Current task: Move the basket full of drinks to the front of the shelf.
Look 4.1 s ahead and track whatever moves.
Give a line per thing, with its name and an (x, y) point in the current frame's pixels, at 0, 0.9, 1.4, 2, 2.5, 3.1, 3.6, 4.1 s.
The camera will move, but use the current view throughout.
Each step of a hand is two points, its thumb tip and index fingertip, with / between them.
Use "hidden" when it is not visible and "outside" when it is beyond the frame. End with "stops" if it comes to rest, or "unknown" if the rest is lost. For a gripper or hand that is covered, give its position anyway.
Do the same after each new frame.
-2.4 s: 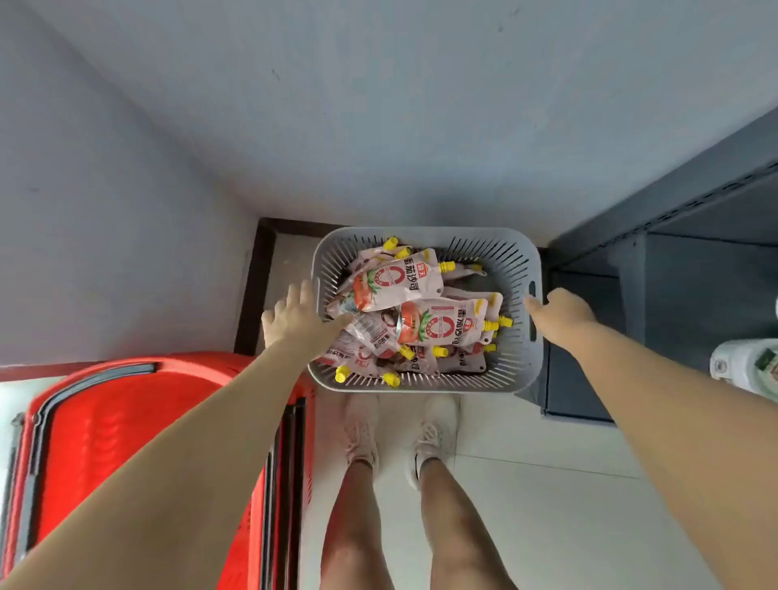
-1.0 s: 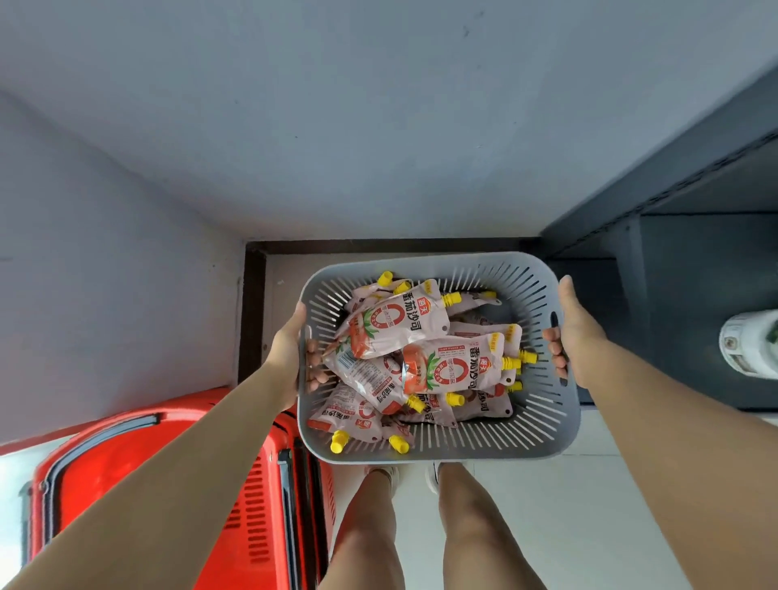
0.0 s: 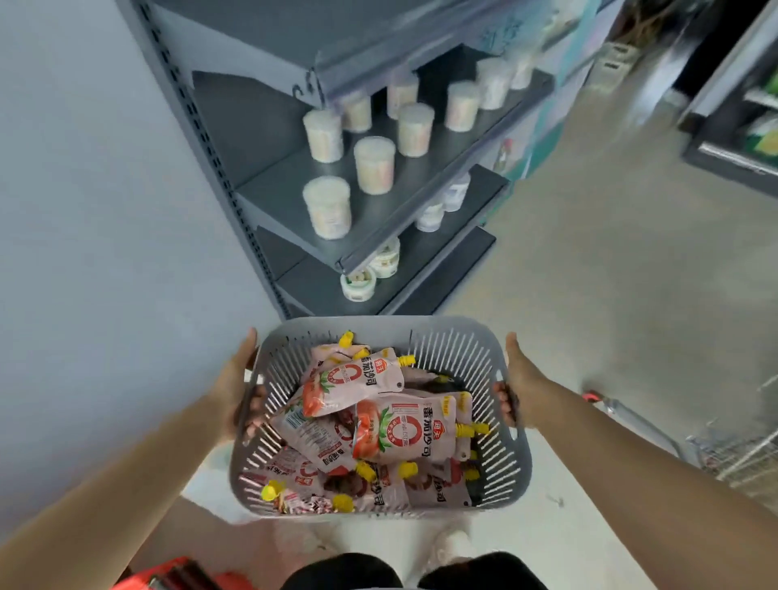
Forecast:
gray slotted plastic basket: (382, 416) (635, 282) (677, 186) outside outside outside outside outside
left hand: (259, 329)/(254, 394) (568, 181)/(541, 234) (632, 108)/(611, 143) (752, 44)/(735, 69) outside outside outside outside
right hand: (512, 328)/(502, 382) (761, 282)/(743, 306) outside/(767, 212) outside outside outside outside outside

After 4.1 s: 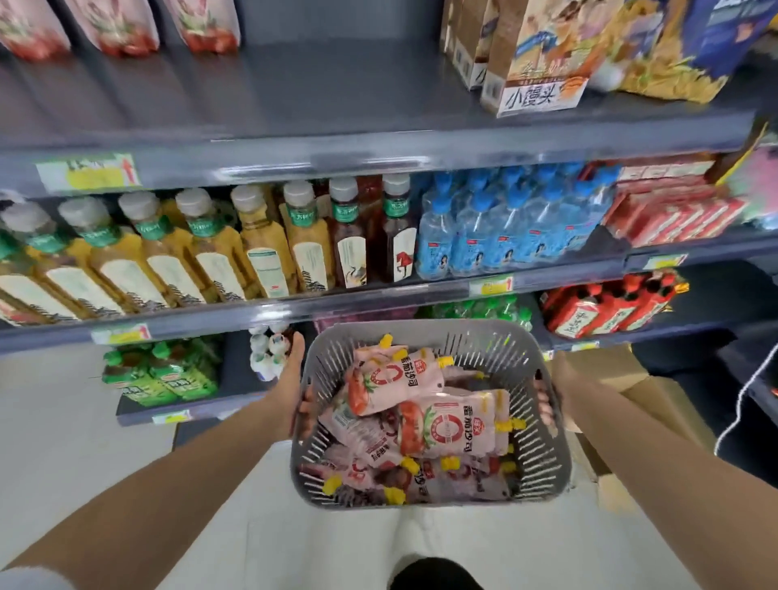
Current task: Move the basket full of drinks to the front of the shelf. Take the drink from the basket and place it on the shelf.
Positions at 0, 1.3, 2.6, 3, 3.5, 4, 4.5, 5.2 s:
gray slotted plastic basket: (430, 414) (450, 379) (443, 391) stops
pink pouch with yellow cap: (393, 381) (393, 381) (416, 388) (413, 390) (417, 391) (403, 373) (387, 338) (71, 279)
pink pouch with yellow cap: (446, 426) (446, 426) (459, 380) (472, 378) (480, 381) (486, 396) (475, 349) (116, 261)
left hand: (307, 331)/(305, 391) (395, 330)/(367, 310) (417, 389)/(406, 338) (434, 393)/(404, 337) (440, 394)/(439, 334) (433, 377)/(432, 309) (420, 351)/(399, 281) outside
right hand: (555, 358)/(538, 378) (514, 324)/(521, 351) (459, 350)/(500, 369) (452, 354)/(501, 331) (446, 391)/(499, 355) (463, 385)/(500, 384) (446, 353)/(493, 325) (51, 291)/(131, 203)

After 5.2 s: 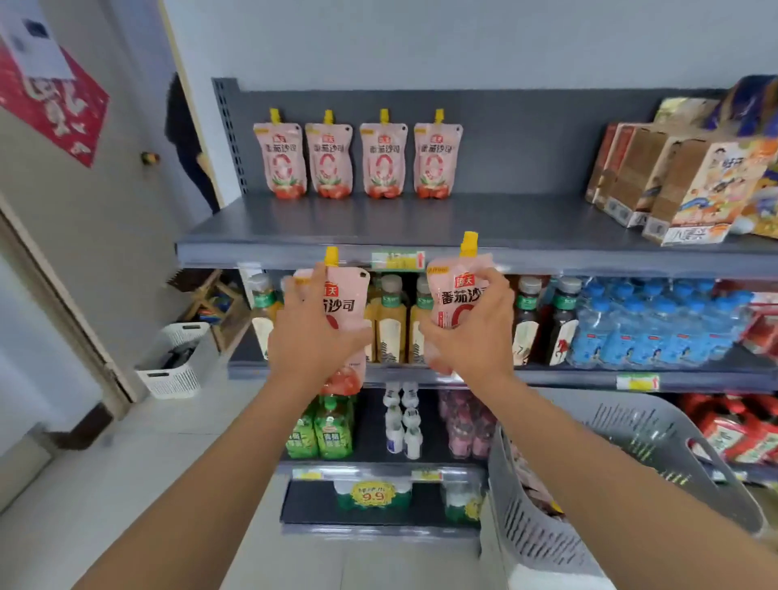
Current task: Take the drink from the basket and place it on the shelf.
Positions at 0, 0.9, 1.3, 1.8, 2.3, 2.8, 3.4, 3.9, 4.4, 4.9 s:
pink pouch with yellow cap: (333, 326) (268, 167) (282, 171) (282, 174) (279, 167) stops
pink pouch with yellow cap: (459, 304) (361, 161) (343, 158) (325, 167) (321, 163) stops
pink pouch with yellow cap: hidden hidden hidden hidden hidden hidden (615, 460) (615, 460) (606, 483) (630, 479)
left hand: (372, 327)/(322, 260) (292, 162)/(243, 99) (300, 164)/(258, 110) (295, 185)/(250, 116) (305, 179)/(251, 112) (466, 211)/(456, 139) (590, 380)/(599, 339) (581, 441)/(591, 402) (589, 434)/(582, 405) (611, 428)/(595, 432)
right hand: (422, 317)/(475, 273) (331, 158)/(367, 128) (316, 147)/(348, 122) (294, 158)/(336, 132) (319, 157)/(357, 135) (498, 194)/(547, 162) (661, 378)/(690, 360) (638, 439)/(687, 458) (599, 439)/(633, 492) (625, 447)/(669, 489)

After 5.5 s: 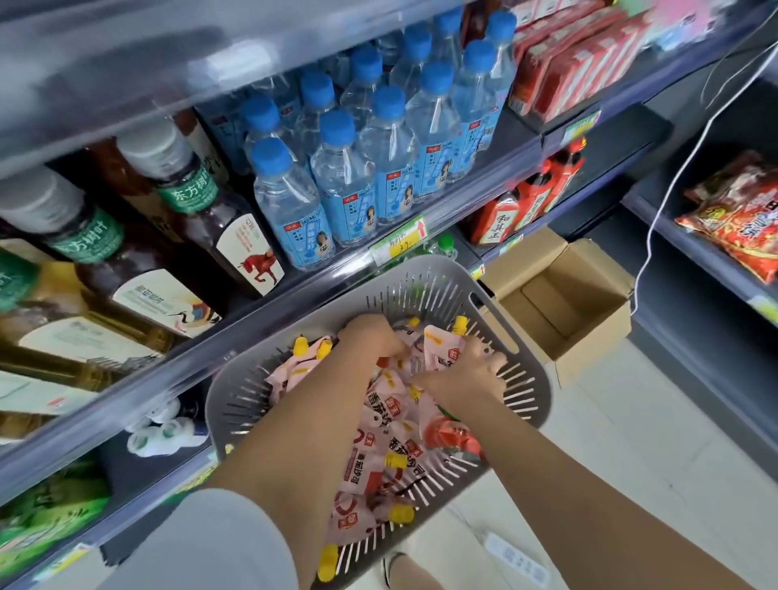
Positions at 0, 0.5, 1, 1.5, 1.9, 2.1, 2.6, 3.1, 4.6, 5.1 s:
pink pouch with yellow cap: (395, 343) (399, 353) (353, 394) (368, 385) (288, 398) (100, 526) hidden hidden hidden hidden
pink pouch with yellow cap: (446, 387) (447, 387) (430, 382) (438, 390) (427, 387) (322, 456) hidden hidden hidden hidden
left hand: (407, 355)/(379, 341) (426, 362)/(376, 329) (381, 433)/(324, 365) (383, 425)/(366, 348) (325, 445)/(269, 332) (143, 574)/(28, 431) unknown
right hand: (403, 371)/(463, 339) (413, 372)/(464, 340) (392, 378)/(438, 337) (398, 389)/(441, 344) (370, 387)/(439, 326) (245, 486)/(324, 368) unknown

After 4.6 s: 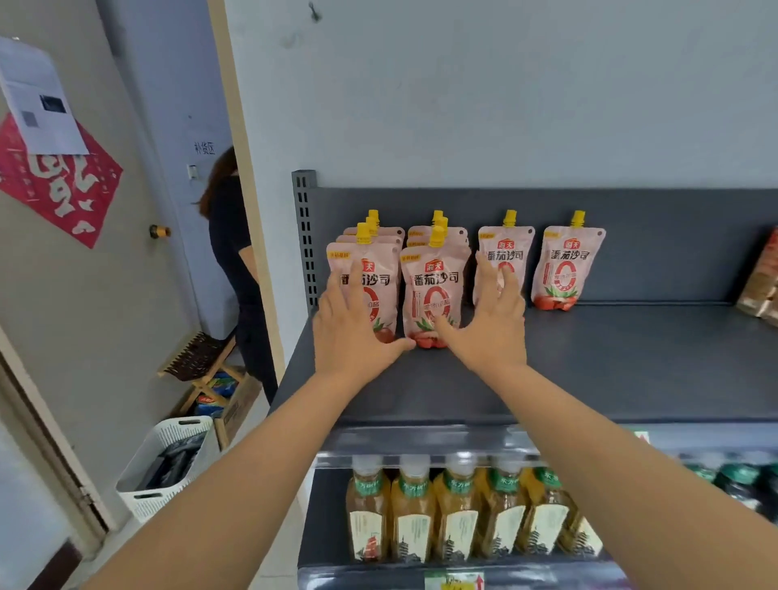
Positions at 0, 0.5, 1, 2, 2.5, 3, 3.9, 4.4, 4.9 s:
left hand: (417, 335)/(351, 258) outside/(733, 386) outside outside outside outside outside outside outside
right hand: (436, 310)/(484, 251) outside outside outside outside outside outside outside outside

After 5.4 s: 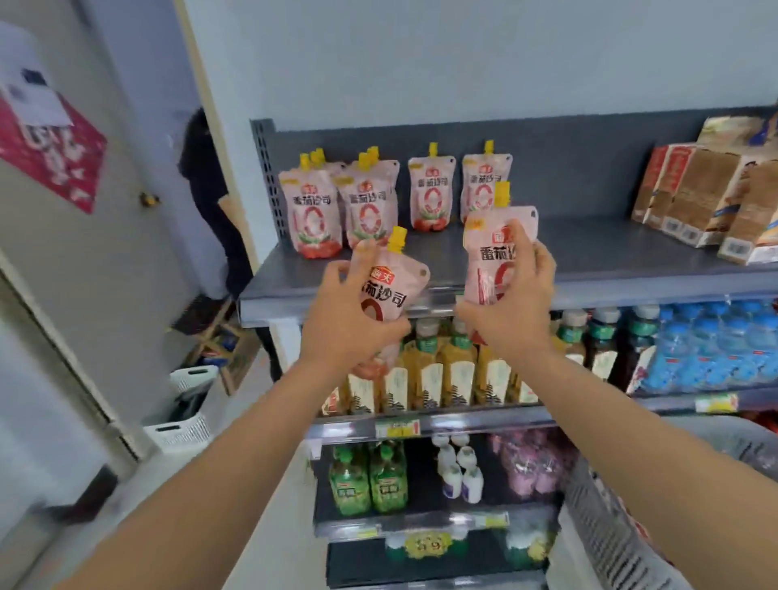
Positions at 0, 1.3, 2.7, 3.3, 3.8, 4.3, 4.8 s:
pink pouch with yellow cap: (383, 304) (315, 231) (314, 230) (314, 230) (314, 230) (314, 230) hidden
pink pouch with yellow cap: (498, 262) (356, 200) (364, 212) (368, 212) (365, 212) (365, 212) hidden
left hand: (406, 313)/(370, 235) (331, 227)/(280, 173) (361, 251)/(343, 188) (364, 248)/(347, 185) (371, 238)/(348, 179) (599, 325)/(590, 244) (727, 472)/(705, 397)
right hand: (453, 304)/(509, 223) (335, 231)/(383, 173) (395, 193)/(389, 191) (397, 198)/(390, 191) (455, 208)/(475, 197) (665, 308)/(738, 281) (760, 453)/outside

